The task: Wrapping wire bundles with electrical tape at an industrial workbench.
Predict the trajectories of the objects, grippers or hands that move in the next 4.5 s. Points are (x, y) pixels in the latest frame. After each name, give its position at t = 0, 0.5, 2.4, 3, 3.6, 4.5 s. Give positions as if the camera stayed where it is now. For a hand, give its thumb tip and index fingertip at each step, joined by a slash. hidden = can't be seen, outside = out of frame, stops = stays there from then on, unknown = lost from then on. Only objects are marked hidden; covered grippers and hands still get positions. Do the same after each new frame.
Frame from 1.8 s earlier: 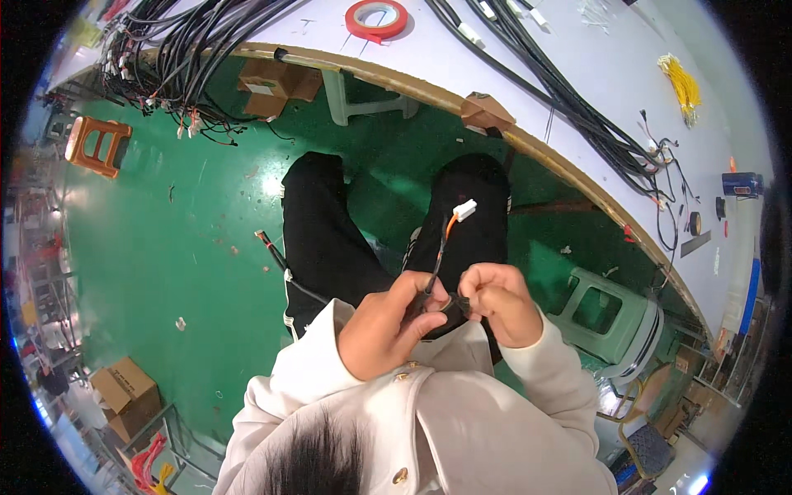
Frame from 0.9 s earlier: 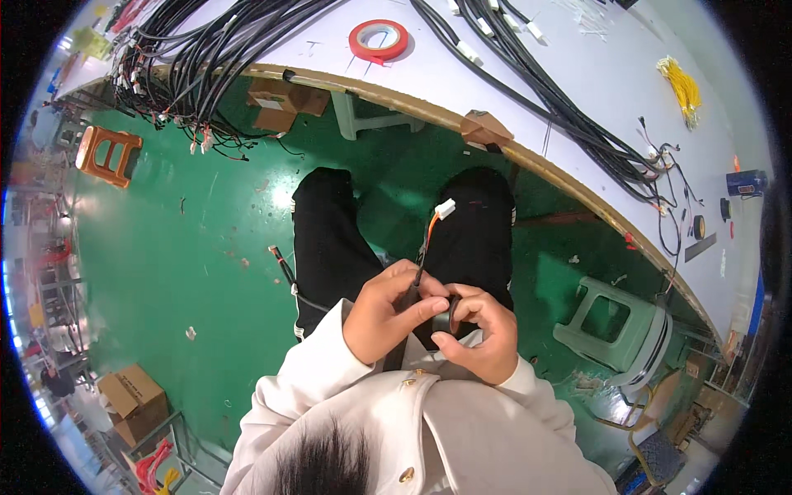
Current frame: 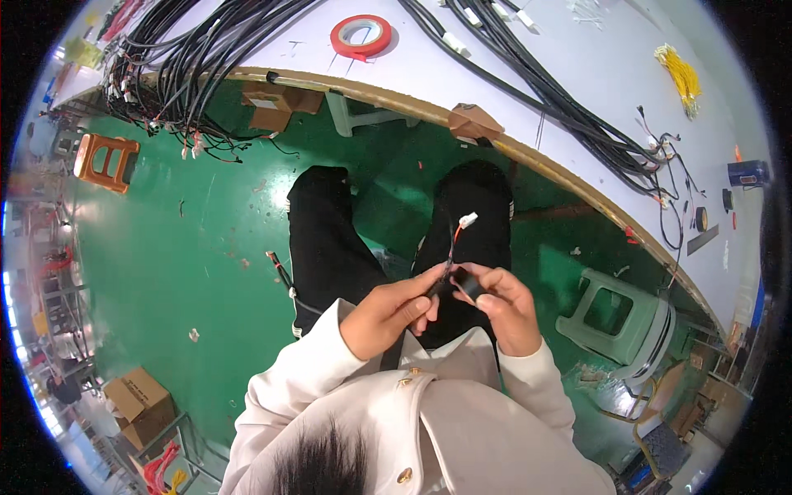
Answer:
black cable harness with white connectors: (438, 285) (451, 286) (436, 306) (447, 293) (434, 294) (438, 308)
black electrical tape roll: (468, 285) (441, 295) (448, 294) (450, 269) (458, 306) (455, 301)
left hand: (429, 304)/(440, 257) (431, 311)/(439, 263) (431, 316)/(428, 323) (425, 306)/(431, 295) (433, 311)/(431, 312) (432, 313)/(435, 318)
right hand: (483, 302)/(481, 296) (460, 319)/(463, 304) (450, 322)/(434, 272) (496, 306)/(458, 313) (446, 328)/(445, 279) (446, 327)/(440, 270)

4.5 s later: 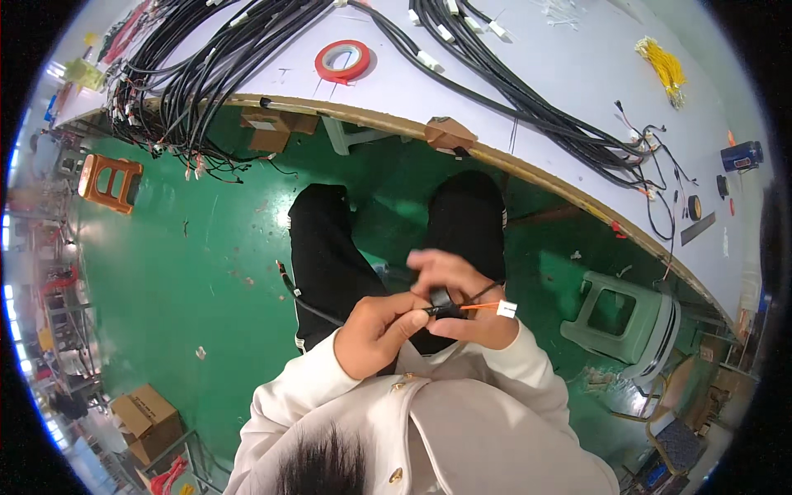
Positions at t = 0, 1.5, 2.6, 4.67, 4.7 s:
black cable harness with white connectors: (429, 311) hidden (408, 35) (388, 310) (387, 307)
black electrical tape roll: (444, 302) (601, 99) stops
right hand: (437, 328)/(429, 274) (462, 121)/(475, 50) (391, 40)/(407, 29) (510, 340)/(510, 335) (510, 340)/(510, 335)

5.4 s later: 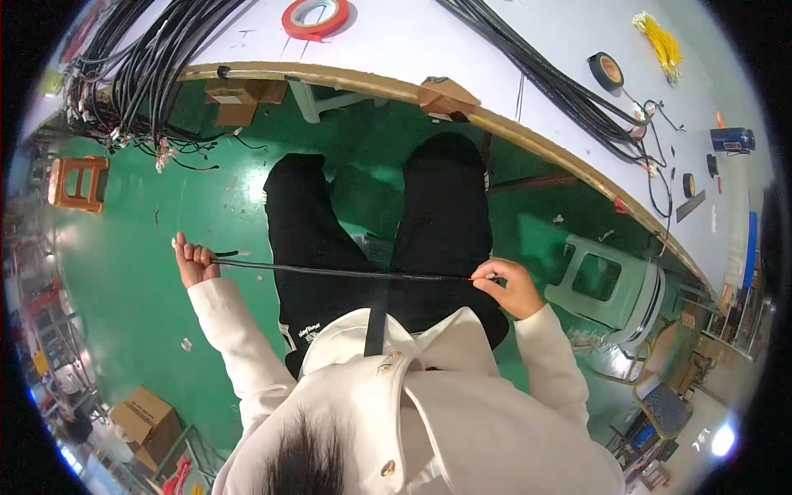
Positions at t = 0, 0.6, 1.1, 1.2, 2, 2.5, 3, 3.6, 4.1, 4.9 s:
black cable harness with white connectors: (346, 273) (291, 237) (293, 215) (338, 234) (402, 256) (409, 248) (414, 248) (415, 251) (414, 249) (402, 245)
left hand: (174, 242)/(178, 231) (118, 255)/(123, 242) (263, 210)/(326, 207) (307, 212)/(361, 224) (401, 261)/(412, 258) (403, 263)/(401, 247) (411, 264)/(418, 249) (410, 260)/(421, 261) (401, 263)/(417, 253) (398, 252)/(412, 262)
right hand: (477, 284)/(478, 279) (492, 210)/(492, 211) (343, 202)/(337, 189) (356, 215)/(348, 203) (416, 247)/(419, 245) (417, 251)/(416, 252) (428, 240)/(429, 253) (426, 247)/(428, 257) (425, 241)/(430, 260) (597, 77)/(601, 47)

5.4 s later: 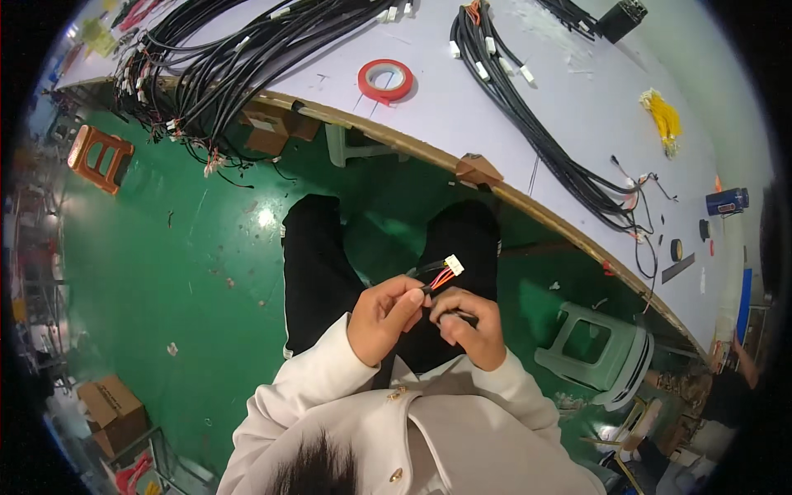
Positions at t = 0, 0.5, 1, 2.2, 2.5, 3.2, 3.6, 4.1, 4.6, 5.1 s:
black cable harness with white connectors: (424, 291) (432, 315) (429, 309) (422, 308) (423, 305) (419, 310) (420, 313) (346, 253) (370, 255) (392, 256)
black electrical tape roll: (458, 319) (433, 304) (441, 318) (418, 283) (434, 314) (423, 289) (435, 310) (451, 217) (460, 124) (474, 117)
left hand: (421, 292)/(430, 303) (426, 319)/(428, 333) (425, 313)/(427, 328) (414, 310)/(420, 328) (415, 310)/(413, 318) (409, 312)/(411, 327) (413, 318)/(414, 334) (339, 257)/(350, 263) (364, 253)/(378, 270) (393, 261)/(398, 251)
right hand: (445, 326)/(436, 319) (448, 320)/(419, 288) (446, 335)/(429, 296) (425, 321)/(419, 278) (427, 336)/(420, 294) (417, 341)/(419, 302) (422, 332)/(415, 296) (454, 367)/(451, 370) (455, 123)/(465, 113) (382, 228)/(378, 226)

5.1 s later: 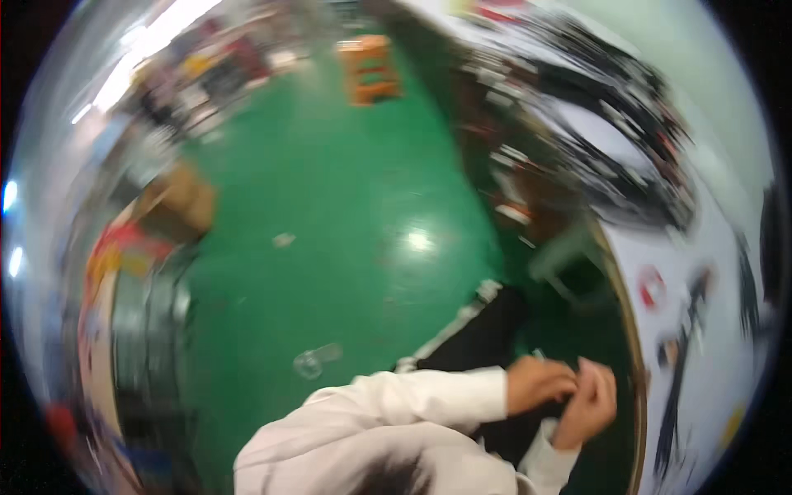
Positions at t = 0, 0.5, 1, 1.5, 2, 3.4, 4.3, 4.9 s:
black cable harness with white connectors: (569, 386) (472, 313) (496, 323) (522, 334) (567, 403) (568, 379) (566, 409) (562, 443)
red tape roll: (651, 288) (651, 288) (651, 288) (651, 288) (651, 288) (651, 288) (574, 427) (557, 433)
left hand: (565, 389)/(568, 385) (510, 320)/(510, 336) (492, 293)/(495, 303) (514, 353)/(519, 318) (560, 403)/(568, 405) (558, 383)/(556, 386) (562, 429)/(585, 381) (558, 443)/(574, 410)
right hand: (586, 368)/(582, 365) (490, 316)/(490, 311) (470, 296)/(471, 283) (551, 319)/(539, 316) (603, 402)/(594, 389) (608, 372)/(610, 358) (587, 438)/(574, 404) (548, 444)/(563, 417)

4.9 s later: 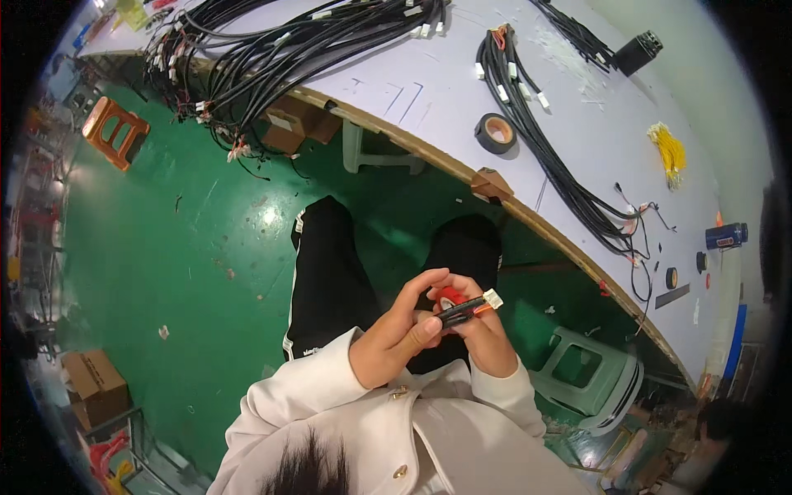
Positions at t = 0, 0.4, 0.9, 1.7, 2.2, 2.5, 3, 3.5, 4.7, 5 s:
black cable harness with white connectors: (453, 316) (443, 319) (443, 317) (435, 309) (447, 293) (442, 296) (428, 303) (444, 318) (421, 289) (403, 259)
red tape roll: (452, 301) (447, 304) (451, 315) (455, 327) (451, 321) (445, 337) (454, 311) (435, 275) hidden hidden
left hand: (442, 323)/(440, 271) (435, 325)/(436, 280) (432, 325)/(439, 301) (431, 324)/(433, 298) (417, 314)/(429, 285) (417, 319)/(428, 284) (418, 323)/(424, 299) (423, 332)/(429, 314) (414, 302)/(417, 290) (382, 260)/(382, 255)
right hand: (450, 320)/(442, 282) (442, 333)/(441, 281) (438, 335)/(436, 286) (437, 344)/(445, 298) (432, 345)/(440, 304) (432, 353)/(469, 300) (447, 325)/(457, 319) (444, 322)/(449, 291) (422, 303)/(421, 287) (406, 316)/(410, 316)

